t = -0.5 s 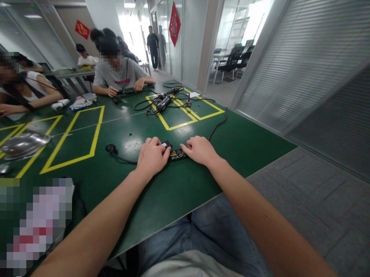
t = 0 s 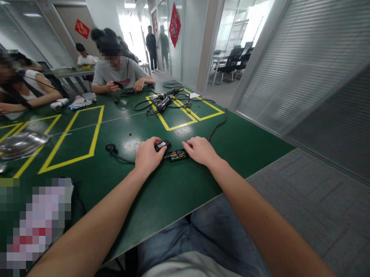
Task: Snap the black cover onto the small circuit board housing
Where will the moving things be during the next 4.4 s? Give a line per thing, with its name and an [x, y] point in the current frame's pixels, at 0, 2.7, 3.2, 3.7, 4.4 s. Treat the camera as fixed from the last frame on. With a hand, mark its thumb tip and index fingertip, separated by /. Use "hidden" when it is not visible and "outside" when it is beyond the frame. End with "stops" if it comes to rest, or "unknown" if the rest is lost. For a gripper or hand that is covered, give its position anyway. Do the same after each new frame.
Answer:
black plastic cover with white label: [162, 145] [176, 151] stops
left hand: [164, 146]/[162, 142] [179, 156]/[181, 149] [179, 156]/[180, 149] [178, 157]/[181, 150] [177, 153]/[179, 148]

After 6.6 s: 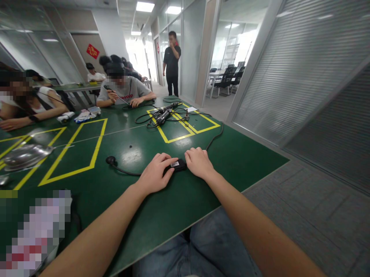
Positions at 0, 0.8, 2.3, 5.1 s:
black plastic cover with white label: [176, 165] [176, 164] [168, 157] [179, 168]
left hand: [173, 168]/[179, 160] [175, 170]/[179, 162] [167, 158]/[163, 169] [182, 170]/[184, 163]
right hand: [186, 153]/[185, 159] [180, 155]/[185, 163] [182, 154]/[187, 162] [187, 205]/[179, 173]

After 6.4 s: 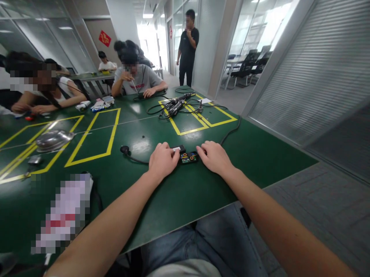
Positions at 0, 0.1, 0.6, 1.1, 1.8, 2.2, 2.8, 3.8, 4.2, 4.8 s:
black plastic cover with white label: [177, 150] [177, 150] [177, 150] [176, 149] [187, 157] [182, 149] [176, 148] [176, 149] [187, 158] [187, 157]
left hand: [177, 150]/[174, 160] [178, 152]/[174, 162] [177, 150]/[174, 162] [176, 152]/[174, 145] [186, 162]/[191, 154] [180, 152]/[181, 145] [177, 152]/[172, 160] [174, 152]/[174, 145] [186, 163]/[190, 158] [187, 162]/[191, 157]

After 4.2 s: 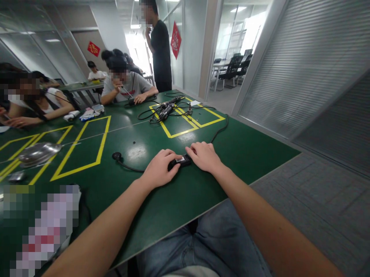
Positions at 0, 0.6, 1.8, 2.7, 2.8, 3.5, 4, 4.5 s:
black plastic cover with white label: [180, 160] [180, 160] [169, 152] [178, 153] [182, 160] [180, 161] [177, 154] [170, 153]
left hand: [178, 165]/[182, 160] [179, 165]/[183, 159] [170, 154]/[165, 166] [175, 159]/[180, 151] [179, 165]/[185, 158] [180, 166]/[184, 159] [175, 158]/[176, 150] [171, 155]/[166, 163]

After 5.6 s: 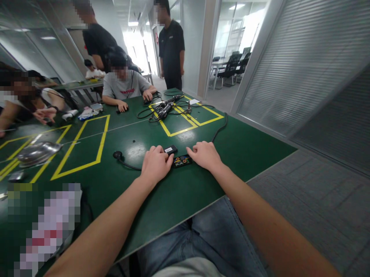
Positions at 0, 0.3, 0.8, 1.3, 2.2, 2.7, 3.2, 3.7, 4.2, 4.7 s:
black plastic cover with white label: [169, 151] [169, 151] [180, 156] [182, 160] [169, 150] [169, 150] [168, 149] [169, 150] [170, 150] [181, 157]
left hand: [173, 154]/[167, 165] [174, 155]/[167, 159] [177, 161]/[182, 153] [180, 165]/[185, 159] [168, 153]/[167, 155] [172, 153]/[167, 164] [171, 154]/[166, 166] [173, 154]/[167, 165] [173, 154]/[167, 152] [178, 163]/[184, 155]

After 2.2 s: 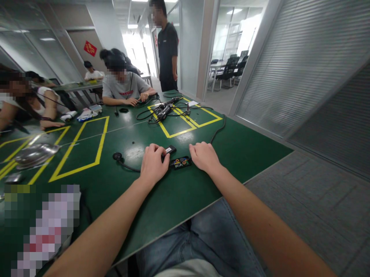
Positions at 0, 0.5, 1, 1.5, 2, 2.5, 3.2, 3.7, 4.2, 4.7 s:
black plastic cover with white label: [168, 151] [168, 151] [168, 151] [168, 151] [169, 151] [180, 159] [180, 158] [168, 153] stops
left hand: [167, 154]/[166, 156] [171, 154]/[166, 166] [170, 155]/[166, 167] [172, 156]/[166, 166] [172, 155]/[167, 154] [177, 164]/[183, 156] [180, 163]/[183, 158] [168, 152]/[164, 156] [170, 153]/[165, 162] [172, 155]/[167, 166]

